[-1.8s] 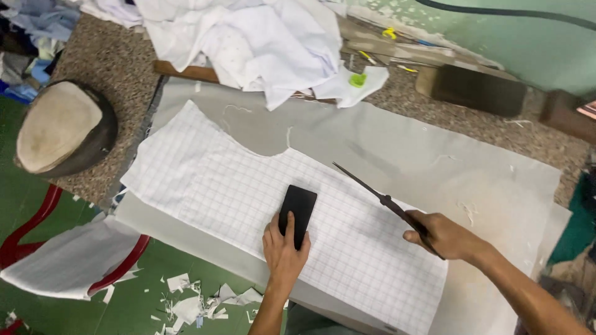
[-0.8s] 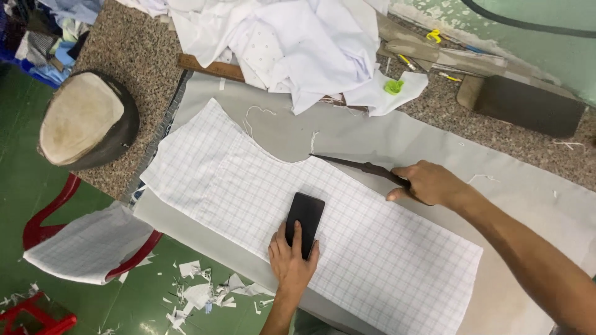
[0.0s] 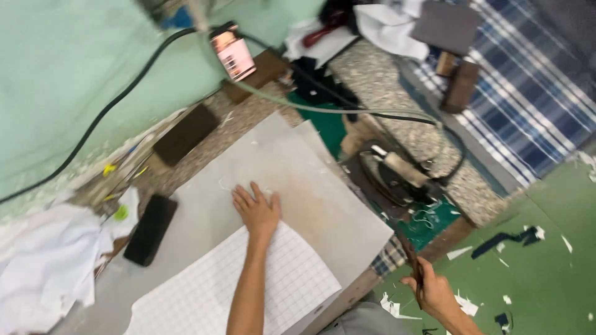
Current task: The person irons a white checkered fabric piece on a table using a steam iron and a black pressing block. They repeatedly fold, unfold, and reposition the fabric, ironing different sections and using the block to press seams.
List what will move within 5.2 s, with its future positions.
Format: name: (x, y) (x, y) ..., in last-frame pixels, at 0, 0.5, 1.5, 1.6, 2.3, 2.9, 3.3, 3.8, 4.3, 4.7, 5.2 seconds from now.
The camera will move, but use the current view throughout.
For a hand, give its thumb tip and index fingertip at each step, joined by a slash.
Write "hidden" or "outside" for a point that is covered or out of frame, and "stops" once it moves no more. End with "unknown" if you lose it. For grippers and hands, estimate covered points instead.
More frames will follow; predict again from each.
white checkered fabric piece: (228, 288) (228, 288) (228, 288) (228, 288) (223, 296) outside (181, 317) (231, 255) (230, 254) (215, 272) (212, 261)
large black tailor scissors: (413, 263) (472, 212) (251, 153) stops
left hand: (276, 198)/(256, 185) (359, 248)/(362, 240) outside outside outside outside (57, 226)/(53, 226) (185, 297)/(161, 284) outside outside (152, 304)/(132, 294)
right hand: (405, 279)/(417, 256) (447, 236)/(463, 221) (238, 254)/(226, 244) (237, 276)/(229, 263) outside outside outside (321, 281)/(325, 269) (371, 284)/(371, 266) (287, 284)/(283, 259) (252, 231)/(248, 212)

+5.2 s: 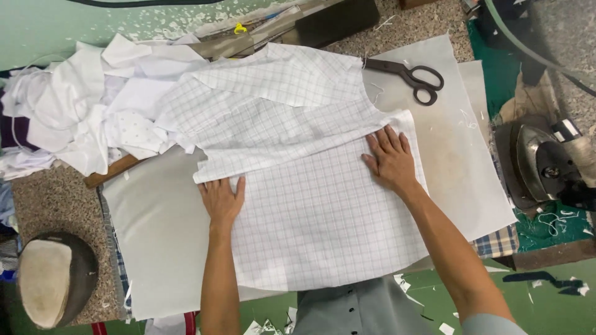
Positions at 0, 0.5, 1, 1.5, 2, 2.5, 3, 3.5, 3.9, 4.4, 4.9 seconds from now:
white checkered fabric piece: (303, 167) (300, 157) stops
steam iron: (551, 166) (551, 166) (551, 166) (551, 166) (545, 159) (442, 206) (301, 253) (285, 257) (307, 260) (269, 261) (204, 264)
left hand: (242, 180)/(226, 163) (235, 157)/(227, 150) (240, 228)/(225, 211) (292, 218)/(267, 202) (510, 274)/(510, 252) (330, 222)/(306, 203) (191, 270)/(170, 263) (183, 271)/(163, 266) (183, 271)/(162, 267) (181, 275)/(160, 271) (178, 278)/(157, 274)
right hand: (363, 155)/(367, 135) (358, 138)/(366, 120) (367, 195)/(372, 179) (551, 204)/(595, 186) (560, 150)/(568, 147) (436, 215)/(439, 185) (278, 273)/(290, 256) (262, 274)/(272, 255) (287, 281)/(295, 258) (243, 276)/(256, 250) (177, 278)/(191, 264)

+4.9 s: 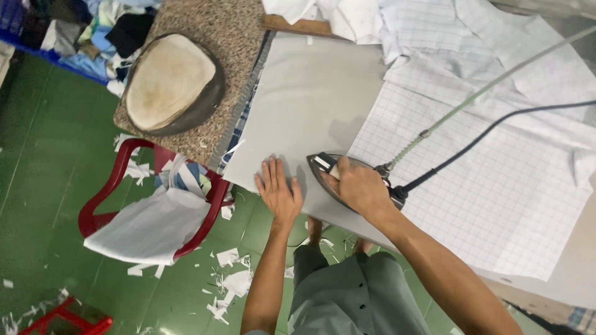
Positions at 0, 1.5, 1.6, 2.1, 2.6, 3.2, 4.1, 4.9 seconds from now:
white checkered fabric piece: (475, 135) (475, 135) (475, 135) (475, 135) (458, 161) (456, 151) stops
steam iron: (349, 181) outside outside outside outside outside outside (358, 174)
left hand: (294, 176)/(280, 159) (394, 186)/(379, 160) (393, 193)/(377, 167) (389, 177)/(374, 149) (365, 213)/(352, 185) (362, 224)/(351, 196) (416, 250)/(406, 222) (304, 207)/(280, 187)
right hand: (327, 177)/(346, 174) outside outside (595, 275)/outside (481, 305)/(506, 286) outside outside (342, 190)/(353, 171)

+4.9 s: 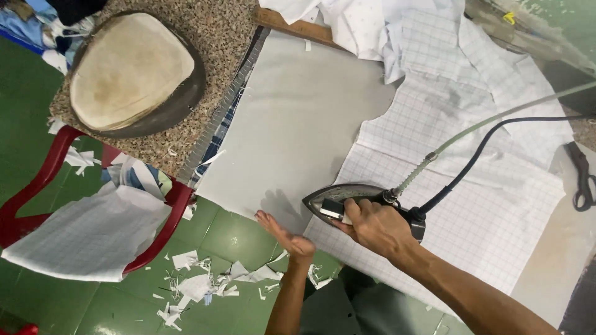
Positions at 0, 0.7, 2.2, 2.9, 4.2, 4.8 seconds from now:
white checkered fabric piece: (447, 163) (447, 163) (447, 163) (447, 163) (425, 195) (437, 177)
steam iron: (359, 209) (348, 166) (569, 307) outside stops
left hand: (295, 239)/(267, 214) (295, 241)/(270, 212) (361, 213)/(346, 181) (406, 250)/(403, 222) (347, 258)/(345, 231) (492, 298)/(496, 269)
right hand: (339, 224)/(351, 203) (326, 176)/(344, 159) (588, 288)/(587, 300) outside (474, 306)/(496, 292) outside

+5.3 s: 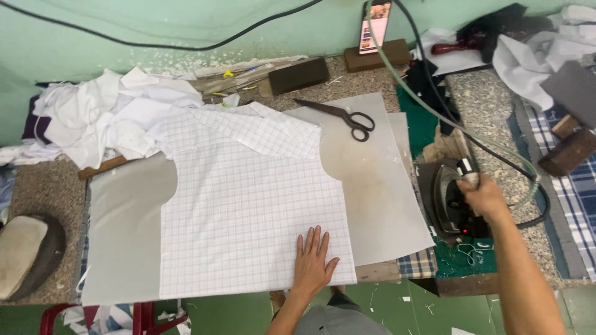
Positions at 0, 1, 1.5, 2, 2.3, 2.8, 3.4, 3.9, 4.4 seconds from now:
steam iron: (458, 200) (197, 261) (158, 212) (144, 202) (154, 208) (156, 197) (242, 217) (336, 212) (391, 227)
left hand: (337, 257)/(326, 232) (144, 278)/(124, 272) (150, 289)/(139, 279) (148, 289)/(143, 279) (147, 284)/(136, 273) (140, 280)/(130, 272) (195, 242)/(177, 228) (203, 241)/(185, 225) (252, 239)/(234, 219)
right hand: (459, 182)/(466, 182) (169, 279)/(182, 257) (139, 232)/(149, 216) (123, 219)/(134, 202) (128, 215)/(144, 199) (126, 203)/(141, 189) (217, 203)/(236, 206) (320, 191)/(339, 200) (382, 208)/(399, 213)

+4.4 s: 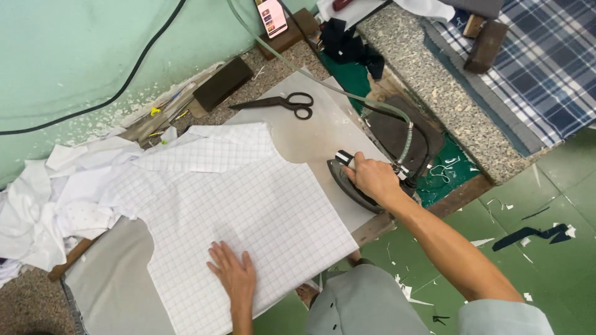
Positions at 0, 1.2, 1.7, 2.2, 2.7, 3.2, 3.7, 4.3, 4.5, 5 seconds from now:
white checkered fabric piece: (233, 219) (247, 230) (247, 240) (241, 226) stops
steam iron: (361, 181) (415, 140) (415, 140) (415, 140) (415, 140) (414, 138) (370, 172) (168, 281) (161, 279) (224, 236)
left hand: (243, 254)/(219, 244) (221, 320)/(198, 317) (197, 257)/(183, 248) (239, 275)/(220, 259) (353, 199)/(347, 176) (376, 183)/(368, 160) (273, 236)/(256, 217) (168, 334)/outside (121, 328)/(94, 330) (191, 177)/(177, 162)
right hand: (344, 168)/(361, 166) (311, 262)/(303, 241) (275, 186)/(269, 166) (321, 240)/(321, 217) (419, 161)/(434, 138) (412, 148)/(425, 134) (347, 169)/(366, 161) (151, 307)/(164, 281) (144, 300)/(155, 279) (206, 252)/(216, 234)

